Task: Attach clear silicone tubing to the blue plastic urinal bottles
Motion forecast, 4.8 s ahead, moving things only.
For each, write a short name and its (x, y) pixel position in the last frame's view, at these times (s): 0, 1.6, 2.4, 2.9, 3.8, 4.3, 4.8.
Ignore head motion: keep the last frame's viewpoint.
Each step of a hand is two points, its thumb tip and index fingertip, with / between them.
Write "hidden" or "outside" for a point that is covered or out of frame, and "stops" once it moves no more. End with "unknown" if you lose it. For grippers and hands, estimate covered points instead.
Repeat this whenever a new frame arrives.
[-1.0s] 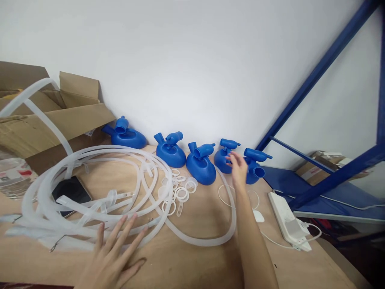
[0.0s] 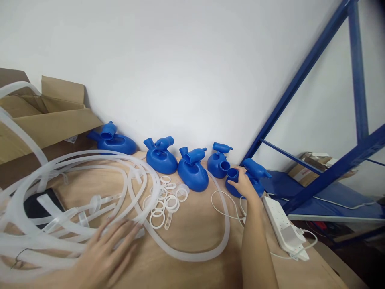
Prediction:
blue urinal bottle: (242, 185) (245, 189) (200, 229) (200, 232) (203, 235) (198, 233) (199, 232)
blue funnel attachment with handle: (256, 169) (265, 172) (216, 204) (218, 205) (217, 200) (220, 219) (223, 215)
white plastic ring: hidden (188, 178) (170, 200) (169, 216) (174, 226) (172, 205) (169, 204)
left hand: (130, 243)/(144, 224) (194, 180)/(191, 174) (174, 207)/(178, 188) (168, 227)/(182, 215) (178, 246)/(190, 239) (176, 192)/(183, 189) (171, 210)/(177, 199)
right hand: (229, 178)/(232, 167) (251, 182)/(258, 175) (202, 212)/(208, 206) (203, 218)/(211, 217) (207, 223)/(213, 217) (202, 215)/(208, 204) (202, 227)/(208, 200)

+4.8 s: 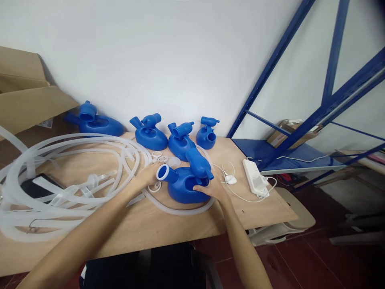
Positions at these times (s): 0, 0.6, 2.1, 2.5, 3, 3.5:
blue urinal bottle: (188, 187) (188, 187) (174, 199) stops
blue funnel attachment with handle: (199, 163) (196, 163) (209, 188) (177, 278) outside outside
white plastic ring: (162, 172) (162, 172) hidden (154, 177) stops
white plastic ring: hidden (178, 150) (185, 183) (166, 213) (138, 258) outside
left hand: (165, 178)/(169, 169) (183, 156)/(181, 142) (183, 202)/(201, 177) outside unknown
right hand: (191, 185)/(196, 166) (200, 174)/(200, 157) (228, 170)/(205, 171) (190, 233)/(168, 227) outside outside

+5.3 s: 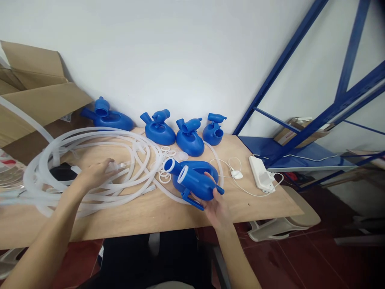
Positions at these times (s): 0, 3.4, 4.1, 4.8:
blue urinal bottle: (199, 170) (193, 178) stops
blue funnel attachment with handle: (199, 185) (206, 155) stops
clear tube with cap: (111, 170) (135, 174) (141, 164) (141, 167)
left hand: (119, 166)/(114, 163) (170, 174)/(175, 165) (179, 163)/(171, 161) (182, 167)/(185, 166)
right hand: (215, 185)/(206, 171) (203, 154)/(207, 149) stops

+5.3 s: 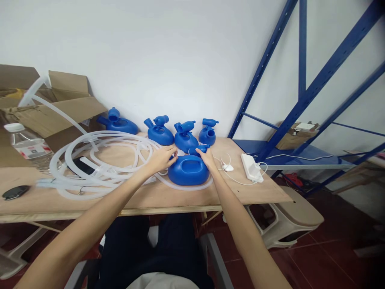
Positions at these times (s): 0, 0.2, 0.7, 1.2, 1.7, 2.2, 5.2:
blue funnel attachment with handle: (200, 149) (199, 148) (200, 148) (200, 149) (199, 149) (199, 149) (211, 158)
clear tube with cap: (141, 153) (142, 151) (142, 152) (141, 152) (140, 153) (138, 151) (104, 139)
left hand: (177, 156)/(176, 156) (176, 157)/(176, 157) (175, 158)/(174, 160) (175, 159)/(176, 158) (174, 159)/(174, 159) (156, 163)/(160, 149) (116, 138)/(112, 135)
right hand: (197, 147)/(200, 144) (197, 147)/(200, 144) (197, 148)/(201, 144) (197, 148)/(201, 144) (197, 148)/(200, 145) (197, 148)/(200, 144) (173, 164)/(174, 152)

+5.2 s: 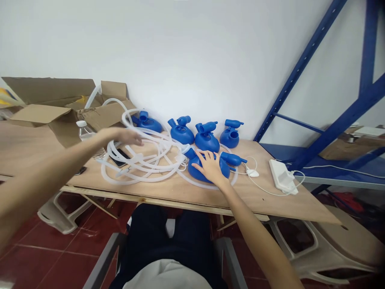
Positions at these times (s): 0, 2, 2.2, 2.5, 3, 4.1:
right hand: (194, 162)/(195, 150) (194, 162)/(194, 151) (194, 162)/(194, 151) (194, 162)/(194, 150) (194, 162)/(194, 151) (215, 149)/(216, 140)

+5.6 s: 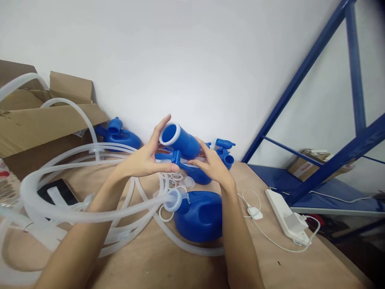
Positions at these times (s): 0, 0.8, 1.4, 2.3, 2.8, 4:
blue funnel attachment with handle: (182, 143) (161, 136) (174, 155) (201, 158) (199, 166) (189, 150)
white plastic ring: (170, 134) (128, 130) (143, 152) hidden hidden hidden
clear tube with cap: (99, 217) (111, 216) (115, 222) (150, 220) (147, 227) (146, 227)
left hand: (180, 168)/(172, 119) (145, 132)/(148, 116) (169, 164)/(168, 139) (184, 160)/(214, 158) (193, 173)/(205, 157) (176, 151)/(188, 134)
right hand: (187, 159)/(188, 137) (221, 143)/(214, 147) (226, 141)/(217, 150) (224, 145)/(229, 167) (220, 145)/(225, 169) (242, 141)/(225, 148)

